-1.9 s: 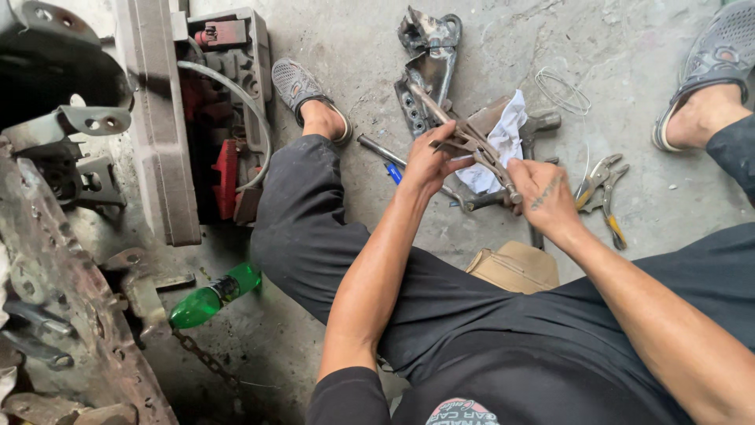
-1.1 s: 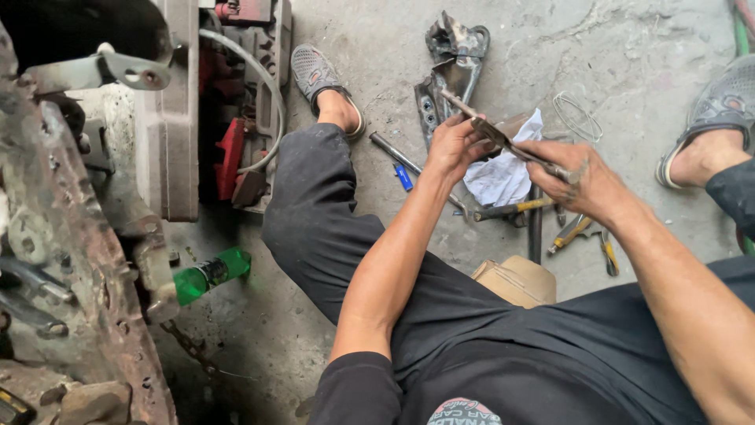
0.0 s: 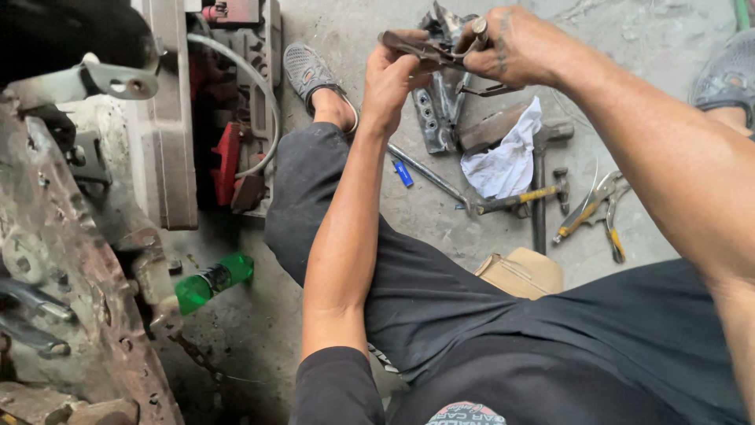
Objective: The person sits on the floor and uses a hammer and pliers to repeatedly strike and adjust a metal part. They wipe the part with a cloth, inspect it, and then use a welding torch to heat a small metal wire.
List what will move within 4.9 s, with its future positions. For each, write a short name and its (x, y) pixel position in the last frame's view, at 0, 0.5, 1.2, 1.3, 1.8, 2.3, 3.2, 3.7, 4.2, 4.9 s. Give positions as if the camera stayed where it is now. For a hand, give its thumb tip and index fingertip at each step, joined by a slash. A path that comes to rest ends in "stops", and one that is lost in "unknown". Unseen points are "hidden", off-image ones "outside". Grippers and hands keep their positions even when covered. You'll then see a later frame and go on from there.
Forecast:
rusty locking C-clamp pliers: (442, 54) (434, 35) (446, 31) (447, 32) (443, 38) (449, 38) (454, 43) (461, 50) (465, 53) (473, 60)
left hand: (416, 55)/(422, 35) (410, 30)/(390, 6) (402, 2)/(416, 7) outside/(416, 6) outside/(413, 8) outside/(418, 7) (402, 12)/(403, 3) (444, 32)/(422, 2) (473, 12)/(448, 12) (475, 26)/(437, 25)
right hand: (470, 63)/(458, 54) (415, 26)/(425, 27) outside outside (449, 3)/outside outside (472, 65)/(467, 60) (475, 74)/(464, 65) (471, 67)/(459, 58) (477, 64)/(462, 58)

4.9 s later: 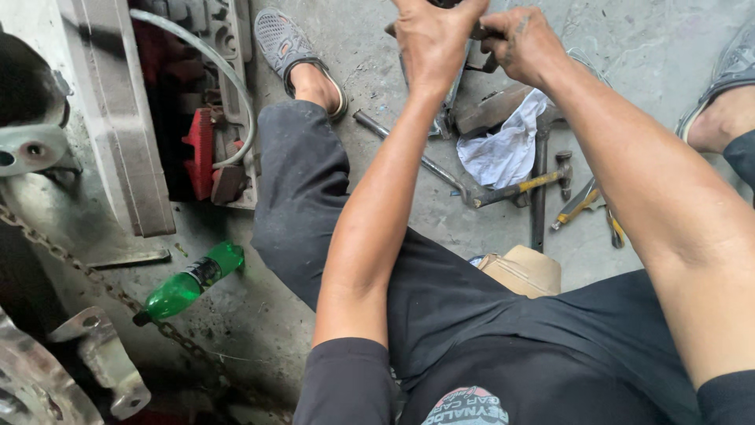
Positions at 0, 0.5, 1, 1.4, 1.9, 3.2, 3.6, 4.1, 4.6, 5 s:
rusty locking C-clamp pliers: (474, 32) outside outside (483, 6) (446, 9) (439, 11) (443, 14) outside (453, 14) (450, 8)
left hand: outside outside outside outside (455, 24)/outside (463, 4)/outside outside outside outside outside
right hand: (478, 36)/(461, 28) (498, 34)/(499, 11) (507, 36)/(509, 12) (498, 47)/(495, 15) (459, 21)/(451, 3) unknown

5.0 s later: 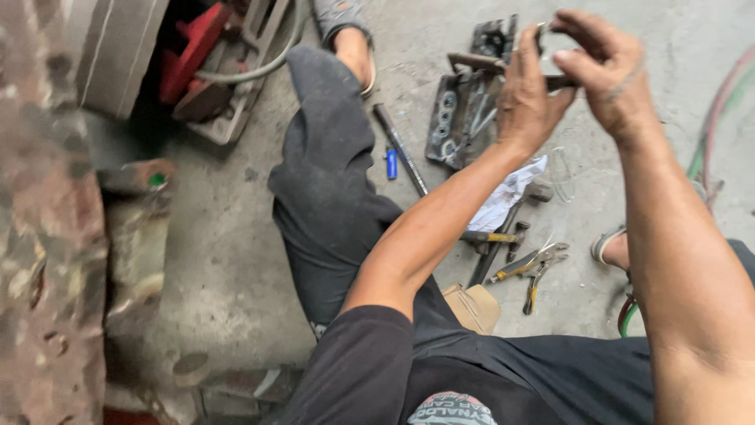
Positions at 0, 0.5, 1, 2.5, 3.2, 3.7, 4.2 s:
rusty locking C-clamp pliers: (531, 73) (541, 70) (525, 86) (492, 73) (526, 72) (526, 85) (547, 82)
left hand: (577, 86)/(532, 22) (556, 84)/(540, 26) (505, 74)/(498, 81) (482, 68)/(490, 74) (484, 63)/(489, 70) (510, 66)/(516, 75) (531, 71)/(497, 79)
right hand: (560, 62)/(566, 17) (577, 47)/(565, 27) (574, 48)/(549, 46) unknown

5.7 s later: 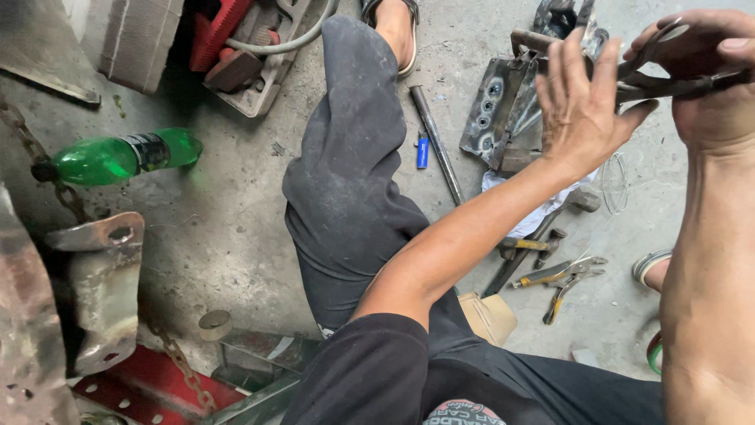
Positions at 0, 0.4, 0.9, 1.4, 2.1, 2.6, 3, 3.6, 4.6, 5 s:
rusty locking C-clamp pliers: (637, 83) (639, 85) (626, 83) (623, 83) (621, 83) (664, 81) (633, 70) (638, 73) (641, 83) (636, 83)
welded metal bracket: (519, 100) (519, 100) (538, 80) (540, 83) (524, 94) stops
left hand: (648, 109)/(611, 44) (656, 107)/(624, 59) (515, 49)/(505, 47) (530, 51)/(522, 50) (522, 0)/outside (669, 55)/outside (659, 102)/(633, 25) (686, 100)/(644, 25) (692, 104)/(639, 39) (688, 103)/(638, 38)
right hand: (726, 54)/(676, 39) (722, 57)/(674, 28) (712, 71)/(676, 35) (708, 81)/(675, 47) (735, 61)/(674, 42) (750, 26)/(662, 20) (754, 22)/(670, 21) (729, 77)/outside (729, 83)/outside (730, 67)/(733, 56)

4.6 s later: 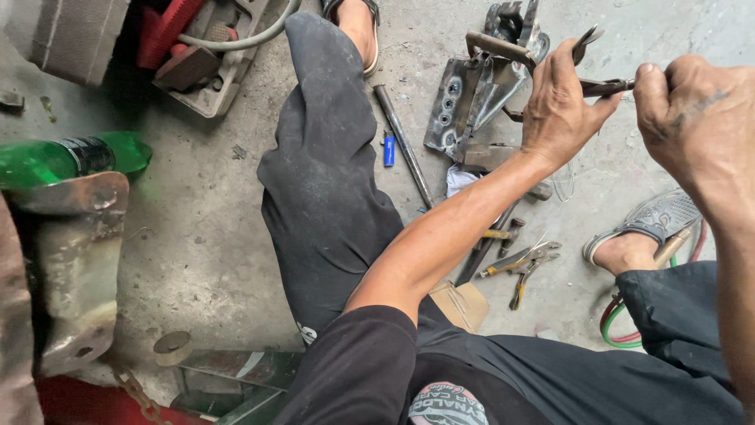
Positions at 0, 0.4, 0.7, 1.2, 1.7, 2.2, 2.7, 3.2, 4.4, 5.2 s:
rusty locking C-clamp pliers: (580, 78) (576, 78) (579, 77) (578, 81) (579, 84) (588, 85) (595, 84) (596, 100) (488, 38) (598, 111)
left hand: (621, 96)/(576, 40) (619, 96)/(575, 39) (611, 100)/(572, 52) (602, 101)/(571, 67) (599, 103)/(571, 65) (605, 102)/(589, 70) (606, 104)/(591, 59) (602, 109)/(584, 78) outside (605, 55)/(593, 48)
right hand: (651, 75)/(675, 111) (650, 61)/(651, 53) (630, 57)/(602, 15) (641, 53)/(604, 54) (642, 51)/(601, 62) (651, 53)/(610, 71) (667, 48)/(622, 71) unknown

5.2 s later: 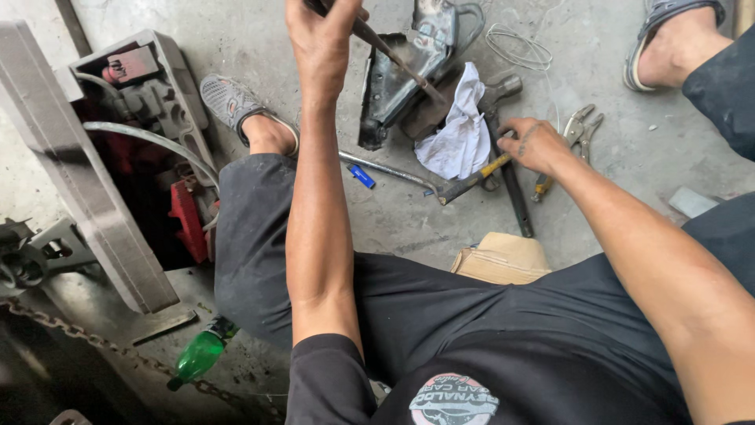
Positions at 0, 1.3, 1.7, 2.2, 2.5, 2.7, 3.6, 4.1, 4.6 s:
rusty locking C-clamp pliers: (375, 41) (424, 107) (419, 73) stops
blue lighter: (362, 176) (362, 176) (362, 176) (362, 179) (362, 181) (367, 213) (434, 194) (443, 205) (458, 123)
brass welding torch with hoses: (743, 14) (743, 14) (743, 14) (743, 14) (743, 14) (743, 14) outside hidden (486, 25)
left hand: outside (424, 58)/(403, 44) (330, 145)/(324, 146) (370, 177)/(355, 179) (375, 181)/(357, 181) (376, 203)/(375, 194) (433, 202)/(438, 175) (459, 195)/(465, 165) (479, 101)/(496, 78)
right hand: (492, 139)/(494, 126) (578, 85)/(586, 60) (573, 119)/(588, 99) (611, 67)/(614, 43) (650, 39)/outside unknown

